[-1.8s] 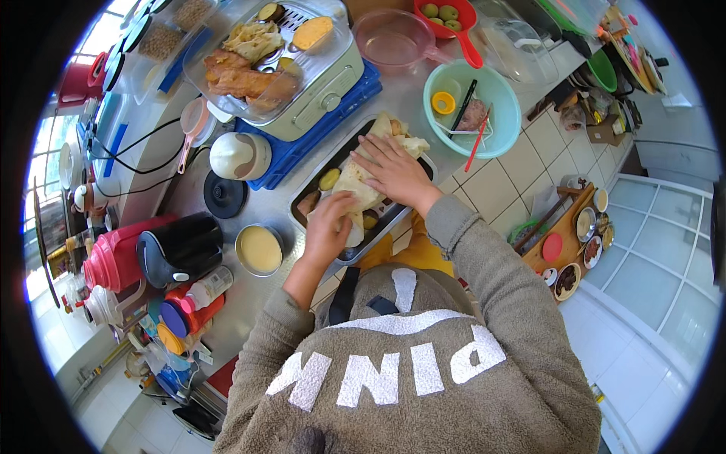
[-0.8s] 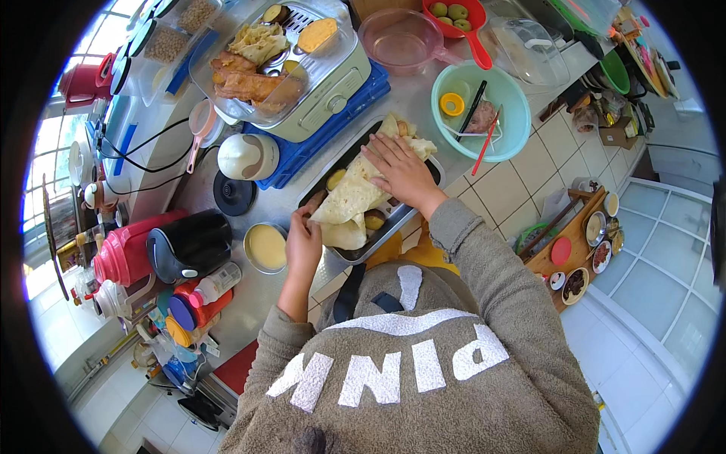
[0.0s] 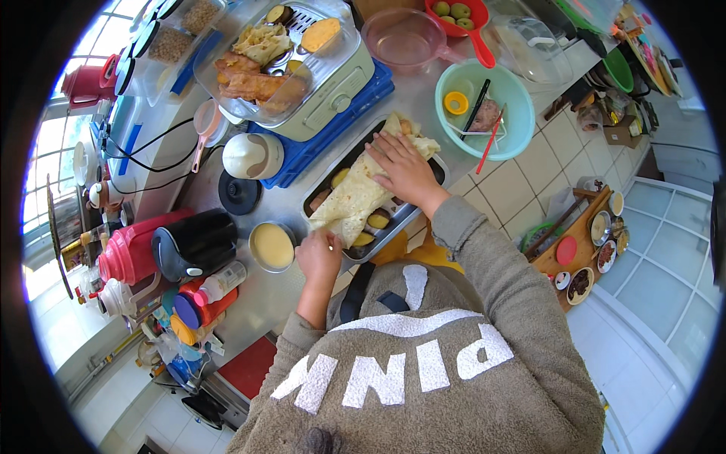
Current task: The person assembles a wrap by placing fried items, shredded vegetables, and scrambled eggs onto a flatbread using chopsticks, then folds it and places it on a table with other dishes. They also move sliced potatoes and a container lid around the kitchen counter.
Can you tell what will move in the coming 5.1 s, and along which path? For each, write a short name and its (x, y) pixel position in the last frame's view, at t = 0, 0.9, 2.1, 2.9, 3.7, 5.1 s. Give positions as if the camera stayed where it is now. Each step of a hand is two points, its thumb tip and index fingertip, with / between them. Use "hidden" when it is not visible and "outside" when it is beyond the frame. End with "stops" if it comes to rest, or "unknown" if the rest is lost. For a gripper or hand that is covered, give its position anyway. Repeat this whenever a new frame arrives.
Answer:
filled flatbread wrap: (363, 188) (371, 181) (394, 164) (395, 165) (397, 152) (399, 161)
left hand: (340, 239)/(327, 239) (344, 210)/(329, 193) (369, 142)/(372, 147) (377, 135)/(386, 139) (359, 152)/(362, 136) (387, 150)/(380, 146)
right hand: (377, 177)/(369, 146) (378, 178)/(371, 145) (382, 170)/(374, 142) (402, 176)/(395, 150) (397, 188)/(406, 155) (419, 160)/(417, 156)

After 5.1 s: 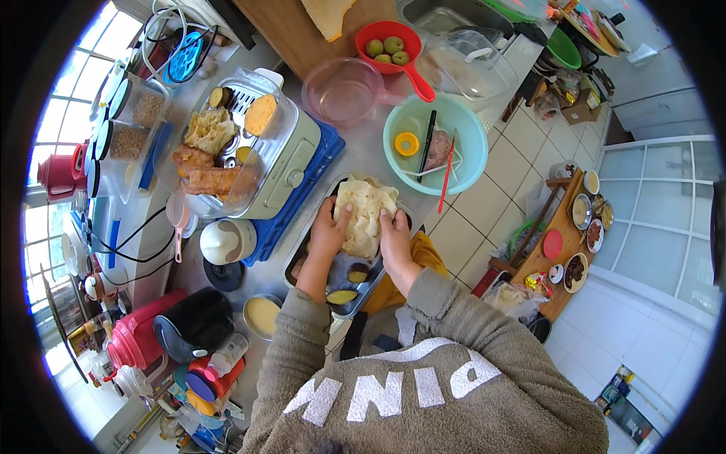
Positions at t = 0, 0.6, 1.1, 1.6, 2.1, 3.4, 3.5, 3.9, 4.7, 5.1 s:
filled flatbread wrap: (364, 213) (357, 208) (360, 202) (476, 189) (613, 204) (618, 243) (614, 245) (602, 241) (597, 234) (597, 233)
left hand: (350, 207)/(343, 203) (339, 212)/(335, 196) (335, 201)/(325, 166) (444, 175)/(431, 145) (605, 191)/(602, 173) (616, 239)/(614, 237) (612, 241)/(609, 239) (603, 237)/(601, 235) (597, 229)/(595, 226) (598, 227)/(594, 221)
right hand: (383, 209)/(380, 205) (379, 206)/(379, 196) (394, 198)/(392, 181) (511, 187)/(503, 155) (626, 217)/(626, 201) (616, 250)/(613, 251) (611, 252)/(609, 252) (602, 246)/(598, 246) (598, 234)/(594, 235) (596, 234)/(596, 236)

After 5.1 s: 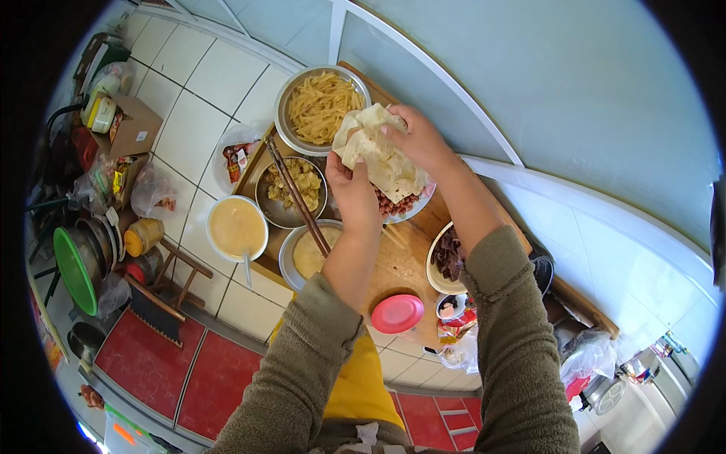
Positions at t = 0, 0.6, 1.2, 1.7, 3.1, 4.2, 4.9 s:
filled flatbread wrap: (380, 151) (373, 166) (373, 166) (373, 166) hidden hidden hidden
left hand: (361, 156)/(342, 145) (357, 376)/(358, 357) (324, 448)/(314, 439) outside/(348, 453) outside outside outside
right hand: (383, 128)/(389, 111) (434, 260)/(433, 251) (441, 347)/(446, 347) outside/(268, 442) outside outside outside

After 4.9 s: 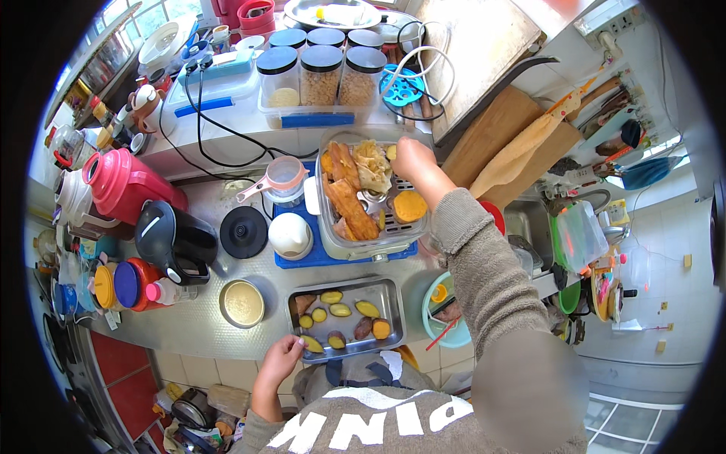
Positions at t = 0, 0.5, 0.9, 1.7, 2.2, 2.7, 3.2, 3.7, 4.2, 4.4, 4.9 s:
large orange sweet potato slice: (410, 205) (410, 205) (399, 205) (386, 310) (308, 312) (291, 323) (322, 325) (331, 328) (330, 326) (325, 328) (322, 331)
left hand: (301, 341)/(305, 348) (311, 333)/(312, 338) (311, 334)/(313, 338) (390, 339)/(378, 264) (315, 332)/(299, 287) (298, 340)/(285, 303) (335, 343)/(316, 305) (341, 341)/(326, 312) (336, 341)/(330, 314) (328, 336)/(327, 311) (326, 338)/(324, 316)
right hand: (399, 162)/(403, 154) (399, 219)/(406, 189) (402, 222)/(407, 185) (408, 315)/(374, 279) (359, 182)/(357, 175) (340, 159)/(350, 144) (350, 164)/(338, 155) (329, 182)/(355, 155) (335, 172)/(351, 151) (340, 161)/(349, 148) (330, 172)/(346, 147)

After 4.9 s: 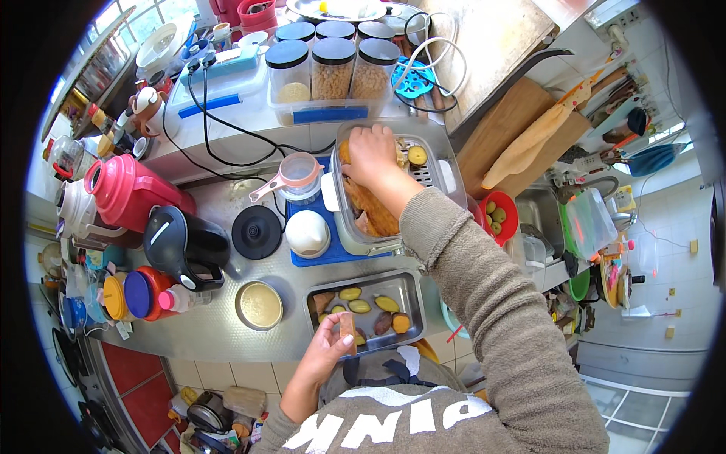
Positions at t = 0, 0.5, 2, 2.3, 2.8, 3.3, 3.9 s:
large orange sweet potato slice: (347, 330) (347, 334) (547, 393) (530, 409) (487, 421) (483, 415) (488, 410)
small orange sweet potato slice: (346, 152) (357, 140) (569, 406) (545, 418) (496, 425) (491, 419) (494, 416)
left hand: (351, 337)/(345, 314) (329, 330)/(354, 323) (555, 396)/(547, 383) (525, 417)/(533, 406) (495, 393)/(497, 389) (493, 384)/(491, 378) (493, 389)/(488, 385)
right hand: (346, 167)/(360, 141) (356, 146)/(365, 139) (552, 400)/(546, 384) (536, 415)/(530, 407) (492, 424)/(485, 423) (490, 411)/(479, 413) (488, 415)/(476, 418)

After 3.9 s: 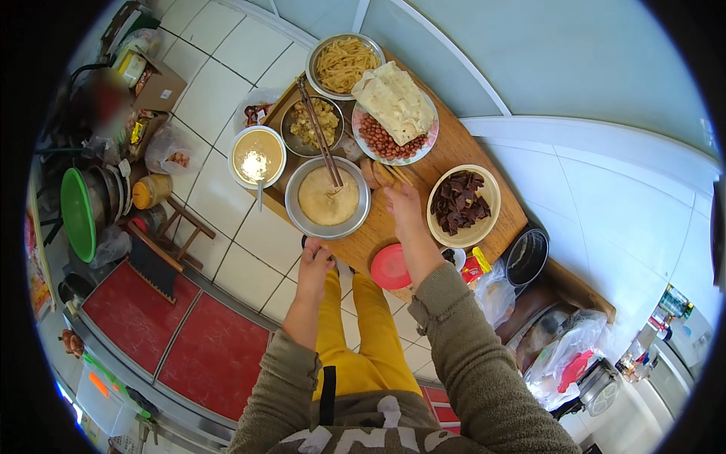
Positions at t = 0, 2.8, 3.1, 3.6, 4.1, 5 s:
left hand: (323, 246)/(321, 239) outside outside outside outside outside
right hand: (385, 184)/(401, 181) outside outside outside outside outside

